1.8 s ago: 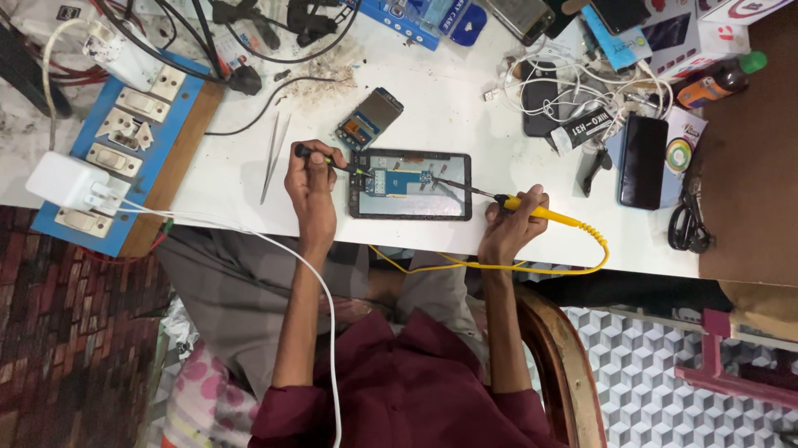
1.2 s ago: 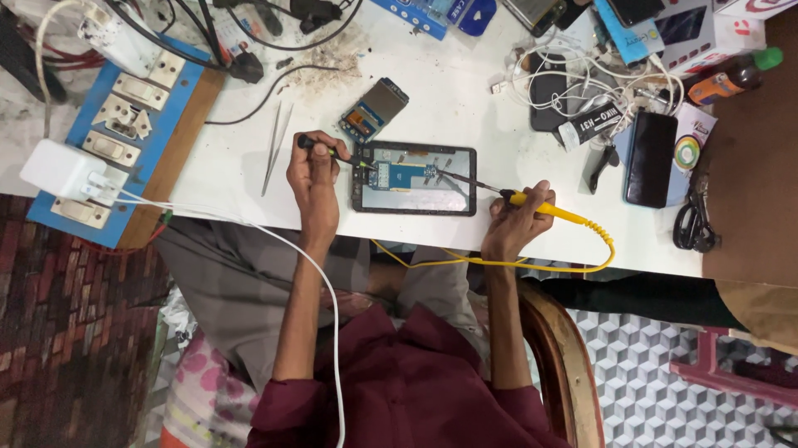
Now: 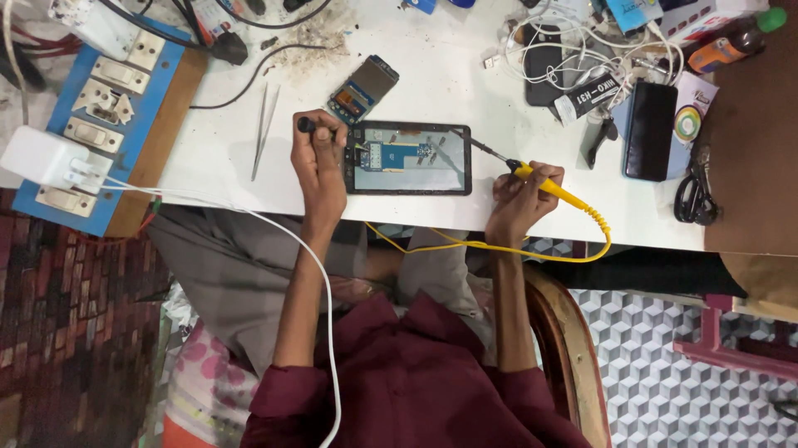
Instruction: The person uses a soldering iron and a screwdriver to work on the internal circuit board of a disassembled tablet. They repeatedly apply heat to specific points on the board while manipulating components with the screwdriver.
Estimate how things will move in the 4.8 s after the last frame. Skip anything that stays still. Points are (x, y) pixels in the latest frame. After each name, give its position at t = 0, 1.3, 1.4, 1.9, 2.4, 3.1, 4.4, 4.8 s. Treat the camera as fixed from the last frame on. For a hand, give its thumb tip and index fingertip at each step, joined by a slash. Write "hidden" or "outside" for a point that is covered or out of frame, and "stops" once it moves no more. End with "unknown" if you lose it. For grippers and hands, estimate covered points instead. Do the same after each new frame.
yellow soldering iron: (529, 173) (530, 175) (533, 176) (526, 169) (540, 199) (585, 206) (531, 184) (518, 184)
right hand: (549, 165)/(532, 171) (548, 161)/(531, 169) (550, 164)/(531, 172) (516, 169)/(516, 155) (519, 180)/(544, 193) (630, 213)/(589, 202) (545, 166)/(538, 186) (532, 164)/(525, 185)

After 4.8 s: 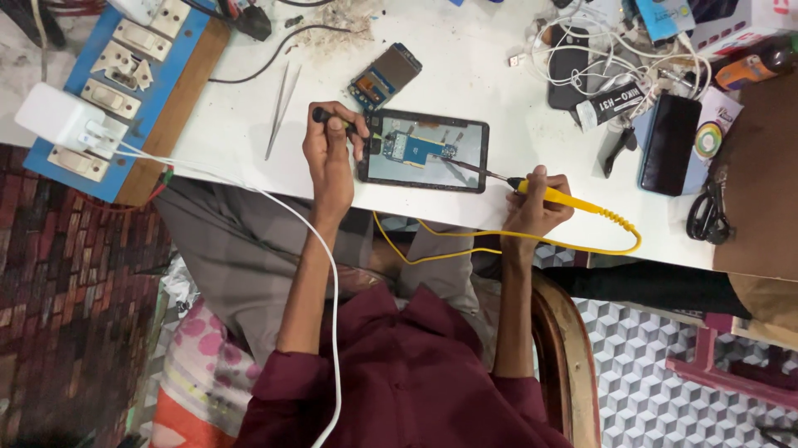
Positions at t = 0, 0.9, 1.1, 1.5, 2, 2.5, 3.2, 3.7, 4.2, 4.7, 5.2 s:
yellow soldering iron: (527, 187) (527, 178) (528, 178) (524, 180) (535, 174) (547, 183) (553, 192) (555, 174) (564, 163) (606, 151) (601, 156)
right hand: (543, 168)/(534, 188) (540, 164)/(532, 180) (540, 164)/(533, 182) (534, 166)/(528, 181) (524, 170)/(535, 166) (539, 168)/(554, 176) (596, 195)/(553, 178) (578, 179)/(563, 169) (595, 178)/(573, 161) (634, 188)/(616, 153) (643, 183)/(608, 169)

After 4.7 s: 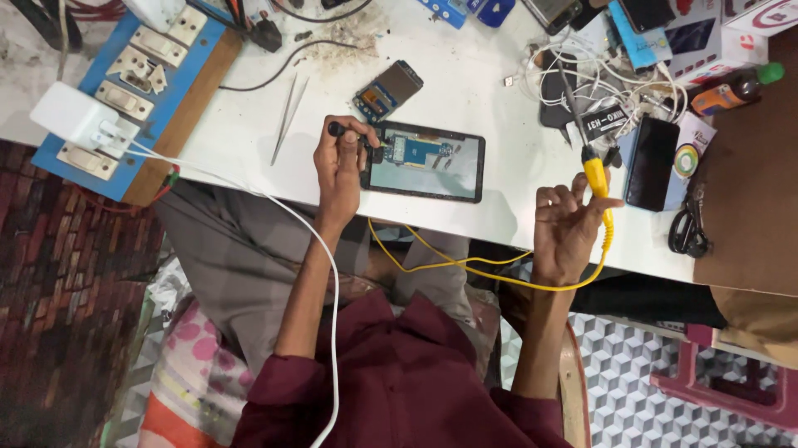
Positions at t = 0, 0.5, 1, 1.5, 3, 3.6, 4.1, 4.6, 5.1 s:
yellow soldering iron: (595, 172) (590, 176) (548, 188) (537, 188) (534, 195) (532, 195) (529, 194) (525, 196) (535, 165)
left hand: (350, 131)/(363, 134) (350, 131)/(363, 133) (349, 133)/(363, 135) (351, 134)/(364, 137) (345, 130)/(361, 133) (343, 116)/(359, 120) stops
right hand: (620, 206)/(604, 174) (628, 202)/(596, 188) (598, 194)/(561, 191) (574, 172)/(555, 199) (576, 181)/(550, 198) (570, 183)/(544, 202) (566, 180)/(541, 201) (547, 184)/(541, 205) (554, 145)/(560, 172)

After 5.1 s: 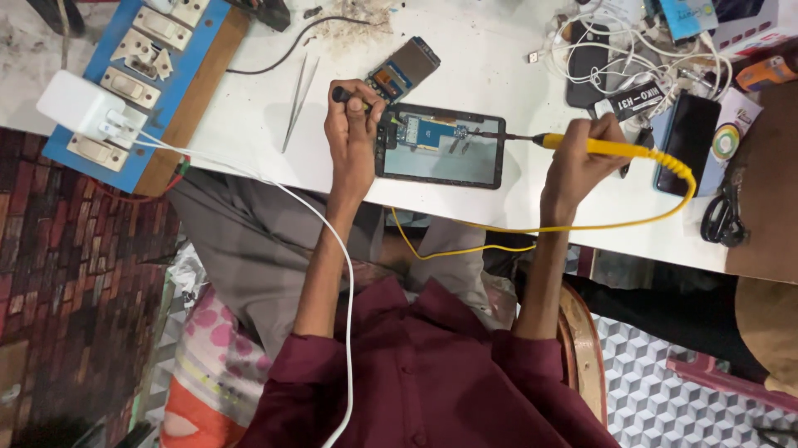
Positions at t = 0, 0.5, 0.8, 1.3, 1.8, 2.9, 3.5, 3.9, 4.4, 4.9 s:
yellow soldering iron: (561, 142) (561, 137) (558, 152) (576, 164) (570, 163) (571, 180) (573, 161) (575, 173) (567, 171) (562, 168)
black and green screwdriver: (362, 105) (363, 99) (369, 112) (377, 118) (373, 120) (372, 116) (369, 114) stops
left hand: (352, 97)/(372, 99) (354, 95)/(369, 98) (361, 102)/(375, 107) (370, 109)/(386, 112) (367, 114)/(383, 116) (365, 111)/(378, 112) (366, 108)/(379, 110) stops
right hand: (584, 120)/(589, 149) (561, 102)/(563, 144) (563, 115)/(562, 158) (576, 129)/(570, 169) (582, 130)/(569, 165) (545, 156)/(550, 166) (563, 158)/(558, 151) (579, 157)/(563, 172) (573, 151)/(558, 167) (567, 151)/(554, 168)

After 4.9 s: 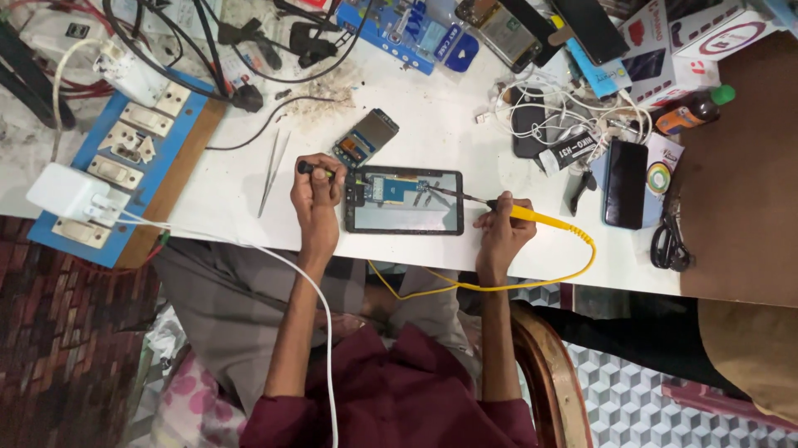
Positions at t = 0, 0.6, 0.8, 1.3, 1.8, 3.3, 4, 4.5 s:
yellow soldering iron: (506, 208) (507, 209) (507, 210) (506, 211) (506, 212) (494, 214) (474, 214) (506, 207)
right hand: (508, 193)/(500, 208) (506, 195)/(499, 209) (508, 195)/(499, 209) (508, 197)/(499, 211) (510, 196)/(500, 211) (488, 195)/(486, 214) (463, 189)/(470, 217) (506, 187)/(499, 202)

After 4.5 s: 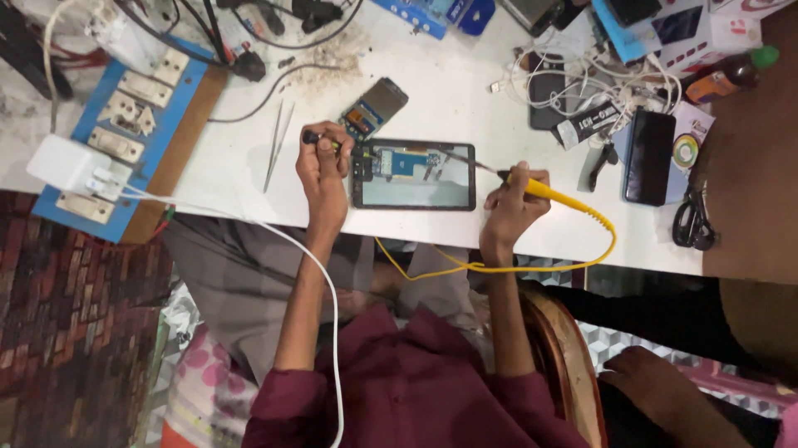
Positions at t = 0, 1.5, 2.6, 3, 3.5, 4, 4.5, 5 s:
black and green screwdriver: (333, 144) (334, 142) (338, 144) (338, 143) (339, 144) (332, 145) (360, 113) (353, 153)
left hand: (324, 134)/(340, 133) (324, 135)/(340, 135) (329, 137)/(345, 139) (330, 134)/(345, 139) (330, 135)/(345, 136) (316, 132)/(333, 137) (355, 99)/(368, 107) (343, 147)/(359, 145)
right hand: (525, 162)/(516, 178) (525, 176)/(520, 195) (531, 177)/(522, 192) (528, 175)/(519, 190) (529, 175)/(520, 188) (524, 170)/(518, 190) stops

